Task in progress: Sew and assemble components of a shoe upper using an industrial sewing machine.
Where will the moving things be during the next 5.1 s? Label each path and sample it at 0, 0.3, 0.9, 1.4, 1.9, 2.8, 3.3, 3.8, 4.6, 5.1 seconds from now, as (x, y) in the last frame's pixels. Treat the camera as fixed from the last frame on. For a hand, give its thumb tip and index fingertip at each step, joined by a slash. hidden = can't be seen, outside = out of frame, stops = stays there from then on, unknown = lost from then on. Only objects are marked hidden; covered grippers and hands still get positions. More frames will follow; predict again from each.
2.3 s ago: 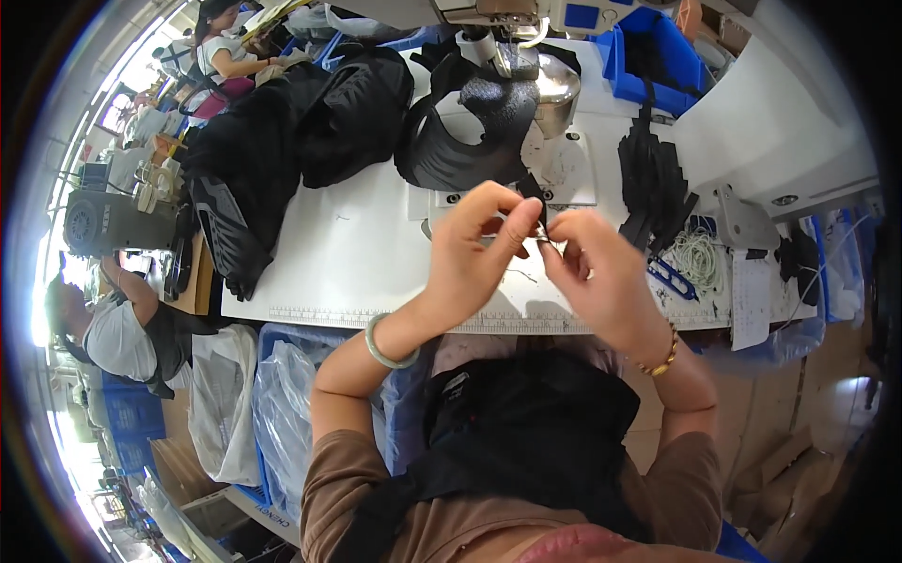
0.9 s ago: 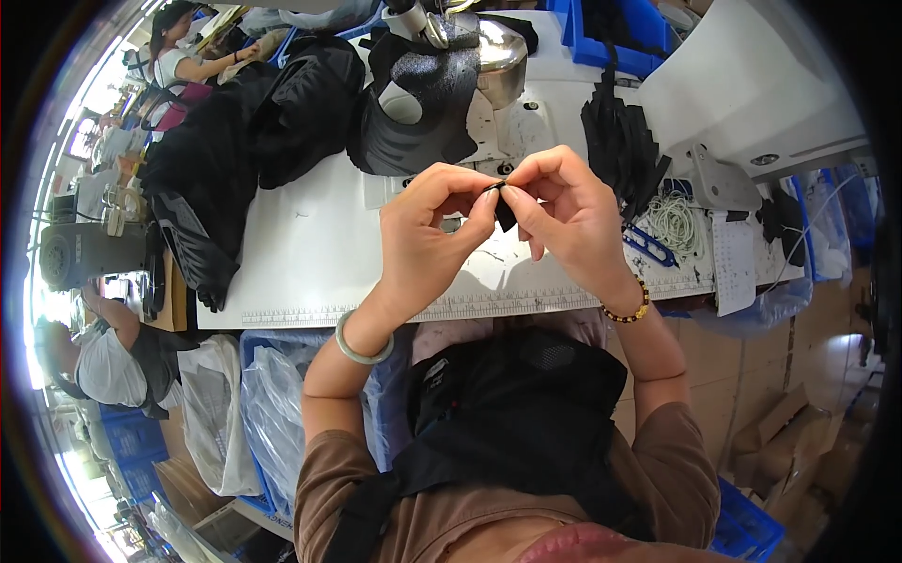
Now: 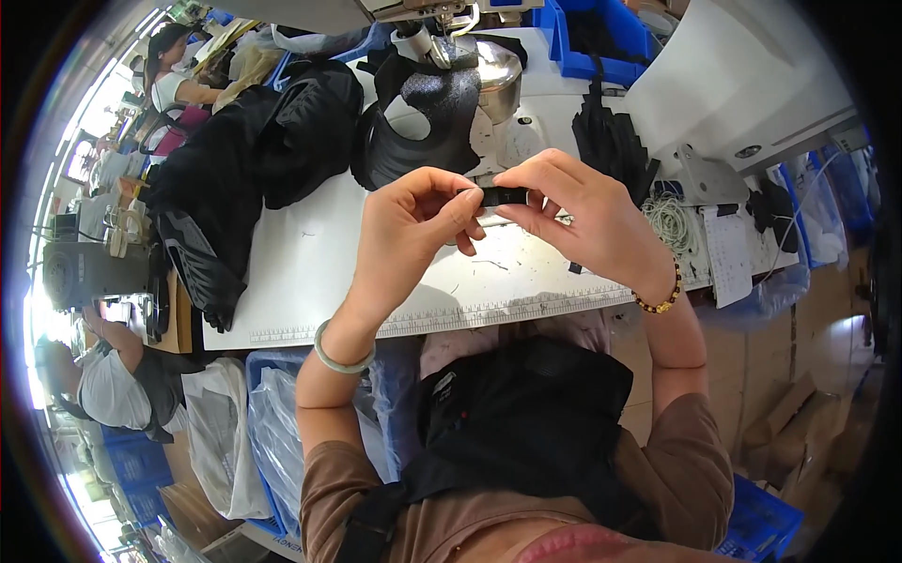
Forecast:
black shoe upper: (420, 124) (420, 124) (427, 152) (420, 152) (421, 144) (426, 139) (437, 144) (438, 155) (327, 290) (280, 305)
black webbing strip: (502, 196) (428, 137) (446, 89) (450, 86) (452, 84) (453, 85) hidden hidden hidden (322, 260)
left hand: (473, 193)/(477, 196) (403, 138)/(416, 143) (420, 86)/(425, 95) (432, 81)/(426, 95) (437, 77)/(432, 94) (432, 80)/(437, 85) (422, 68)/(424, 76) (429, 76)/(439, 85) (345, 259)/(341, 228) (347, 291)/(366, 275)
right hand: (510, 218)/(503, 187) (494, 150)/(514, 129) (475, 148)/(476, 95) (474, 150)/(472, 91) (477, 143)/(473, 90) (475, 135)/(478, 87) (485, 117)/(517, 103) (492, 130)/(521, 122) (386, 250)/(384, 221) (342, 251)/(350, 237)

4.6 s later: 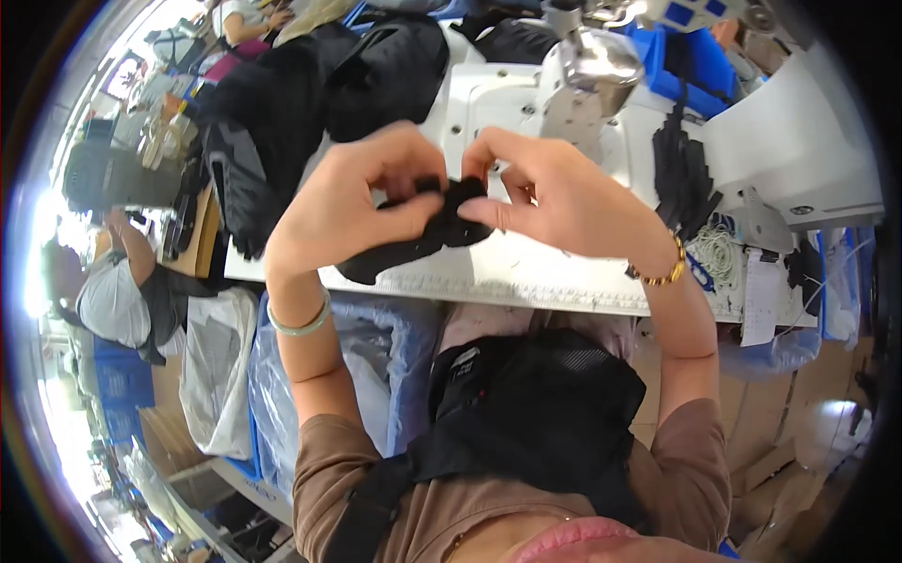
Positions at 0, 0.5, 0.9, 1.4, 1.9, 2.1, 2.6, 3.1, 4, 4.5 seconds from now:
black shoe upper: (416, 229) (350, 240) (355, 241) (360, 234) (250, 259) (227, 222) (260, 168) (300, 118) stops
black webbing strip: hidden (402, 201) (420, 226) (445, 235) hidden hidden hidden hidden hidden hidden
black shoe upper: (388, 73) (388, 73) (388, 73) (388, 73) (388, 73) (388, 73) (388, 73) (389, 77) (379, 71) (300, 123)
left hand: (425, 206)/(430, 174) (416, 240)/(438, 229) (419, 230)/(428, 218) (429, 237)/(443, 228) (262, 237)/(255, 204) (208, 260)/(207, 248) (211, 199)/(221, 196) (398, 53)/(373, 48) (347, 39)/(333, 35) (276, 183)/(278, 153)
right hand: (475, 206)/(479, 178) (430, 196)/(439, 185) (450, 245)/(419, 237) (462, 243)/(452, 189) (384, 310)/(356, 299) (294, 290)/(273, 278) (288, 277)/(282, 268) (446, 250)/(424, 241) (470, 206)/(457, 193) (443, 240)/(434, 158)

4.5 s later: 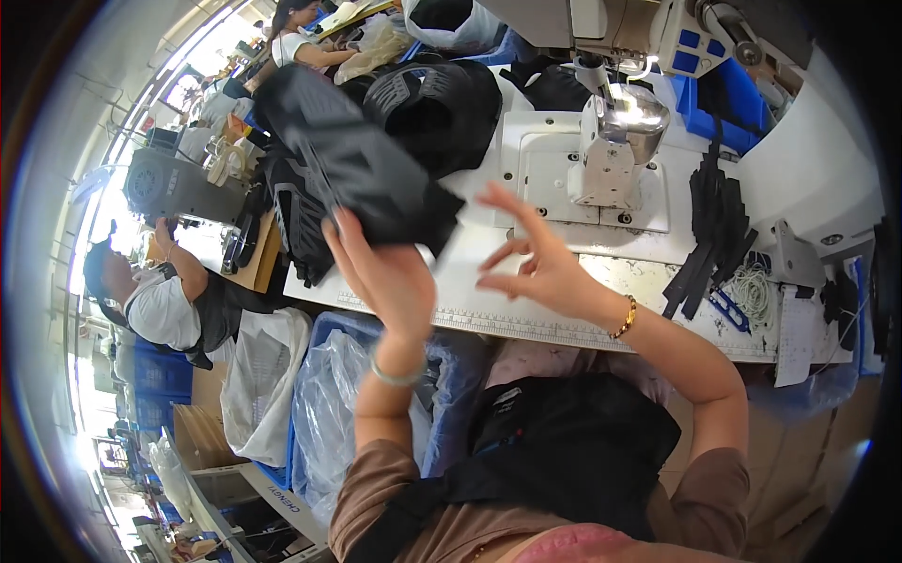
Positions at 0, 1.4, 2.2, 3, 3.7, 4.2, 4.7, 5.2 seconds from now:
black shoe upper: (359, 162) (570, 153) (570, 153) (570, 153) (570, 153) (570, 153) (570, 153) (576, 170)
black webbing strip: hidden hidden (659, 264) (664, 272) (644, 250) (628, 258) (624, 205) (585, 104)
left hand: (337, 217)/(338, 188) (522, 126)/(521, 128) (656, 274)/(648, 284) (643, 247)/(663, 235) (637, 242)/(638, 234) (615, 272)/(613, 264) (607, 208)/(606, 213) (557, 97)/(564, 110)
right hand: (490, 279)/(484, 201) (701, 188)/(699, 185) (688, 293)/(690, 282) (673, 272)/(665, 266) (650, 250)/(655, 238) (643, 259)/(630, 215) (631, 226)/(628, 192) (626, 146)/(644, 156)

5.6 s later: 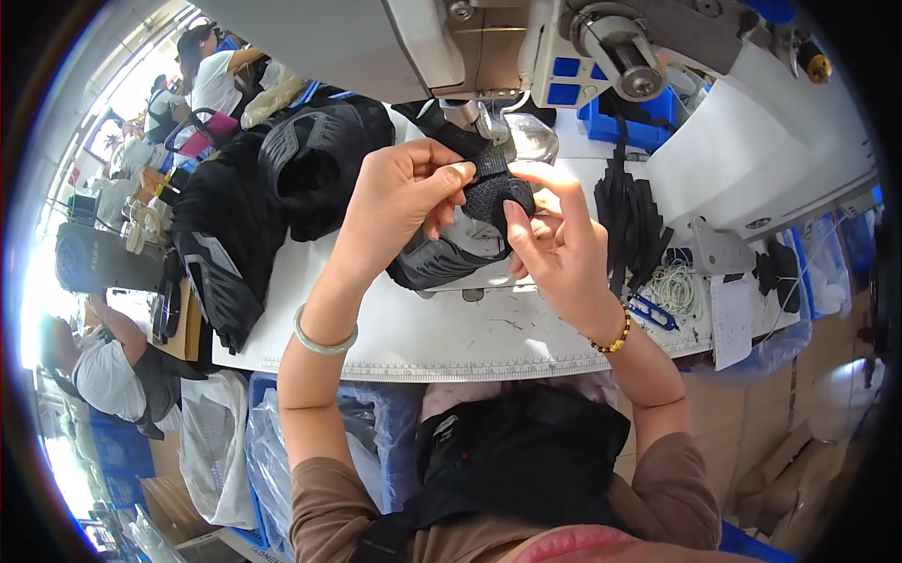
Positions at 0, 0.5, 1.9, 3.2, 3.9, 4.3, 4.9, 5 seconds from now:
black shoe upper: (462, 225) (462, 220) (461, 214) (470, 227) (414, 262) (359, 277) (367, 290) (367, 286)
black webbing strip: (489, 173) (490, 163) (486, 150) hidden hidden (355, 273) (394, 310) (396, 308)
left hand: (464, 163)/(466, 175) (477, 162)/(469, 177) (470, 137)/(480, 143) (464, 140)/(476, 150) (398, 306)/(404, 298) (395, 336)/(407, 333) (382, 306)/(392, 307) (387, 310)/(394, 303)
right hand: (508, 219)/(520, 183) (512, 208)/(507, 164) (499, 201)/(503, 158) (529, 207)/(547, 186) (427, 292)/(411, 258) (380, 270)/(405, 271) (430, 347)/(386, 346) (436, 342)/(393, 343)

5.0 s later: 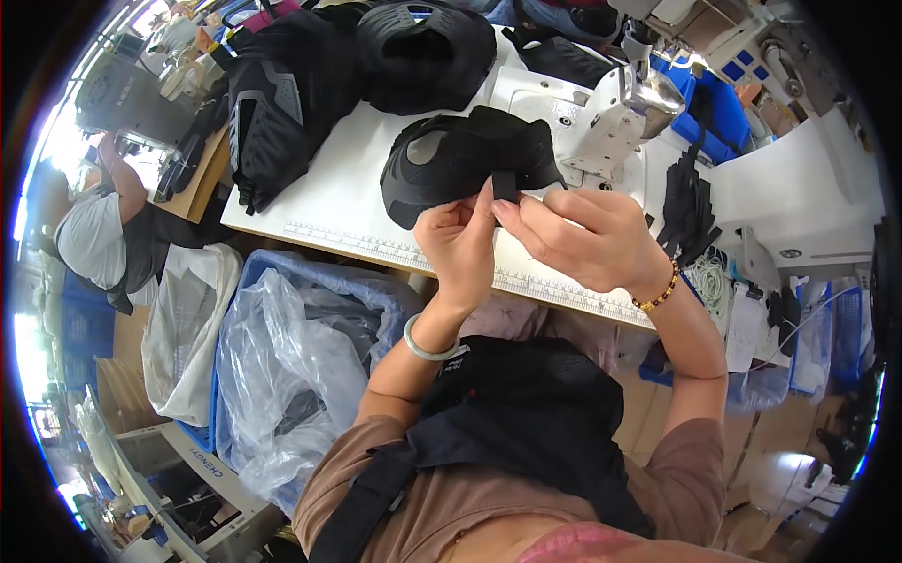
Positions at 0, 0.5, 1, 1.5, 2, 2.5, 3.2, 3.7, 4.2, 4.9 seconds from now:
black shoe upper: (465, 162) (442, 180) (431, 194) (432, 196) (442, 185) (446, 195) (461, 188) (469, 180) (460, 173) (249, 129)
black webbing strip: (503, 186) (500, 206) (443, 268) (442, 271) (462, 250) (447, 270) (476, 239) (486, 233) (493, 245) hidden
left hand: (484, 190)/(492, 186) (476, 207)/(497, 208) (439, 255)/(454, 265) (435, 251)/(458, 261) (457, 244)/(481, 242) (438, 244)/(456, 263) (476, 244)/(488, 237) (487, 234)/(498, 227) (486, 236)/(504, 241) (221, 154)/(227, 141)
right hand: (535, 232)/(506, 211) (519, 200)/(510, 182) (465, 260)/(456, 247) (486, 247)/(479, 236) (489, 221)/(474, 218) (477, 249)/(471, 246) (500, 206)/(486, 201) (514, 196)/(498, 191) (517, 216)/(503, 207) (351, 256)/(325, 241)

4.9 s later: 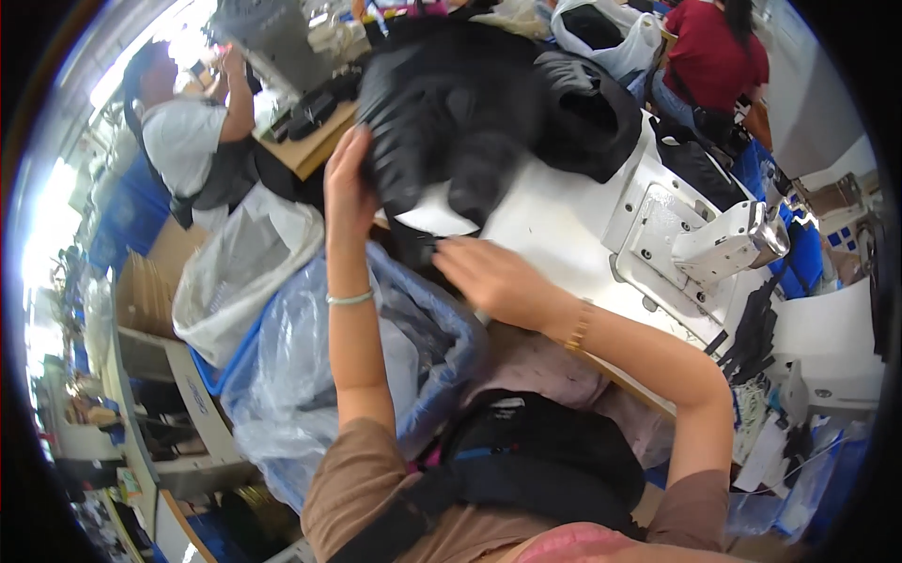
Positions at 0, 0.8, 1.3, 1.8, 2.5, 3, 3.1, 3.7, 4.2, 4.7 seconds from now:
black shoe upper: (448, 127) (475, 98) stops
black shoe upper: (589, 113) (589, 113) (655, 94) (704, 231) (702, 224) stops
black webbing strip: (715, 343) (715, 343) (715, 343) (715, 343) (703, 342) (710, 345) (715, 333) (726, 337) (719, 325) (719, 314)
left hand: (363, 131)/(372, 122) (475, 103)/(476, 88) (660, 106)/(647, 75) (729, 172)/(727, 182) (677, 345)/(679, 337) (696, 334)/(706, 329) (707, 336)/(702, 335) (724, 313)/(746, 314) (718, 318)/(728, 309) (719, 300)/(720, 302)
right hand: (464, 283)/(445, 260) (546, 286)/(538, 273) (673, 257)/(684, 207) (743, 244)/(722, 244) (692, 351)/(711, 346) (710, 350)/(715, 340) (726, 335)/(728, 325) (740, 339)/(735, 331) (737, 323)/(737, 317) (734, 317)/(744, 298)

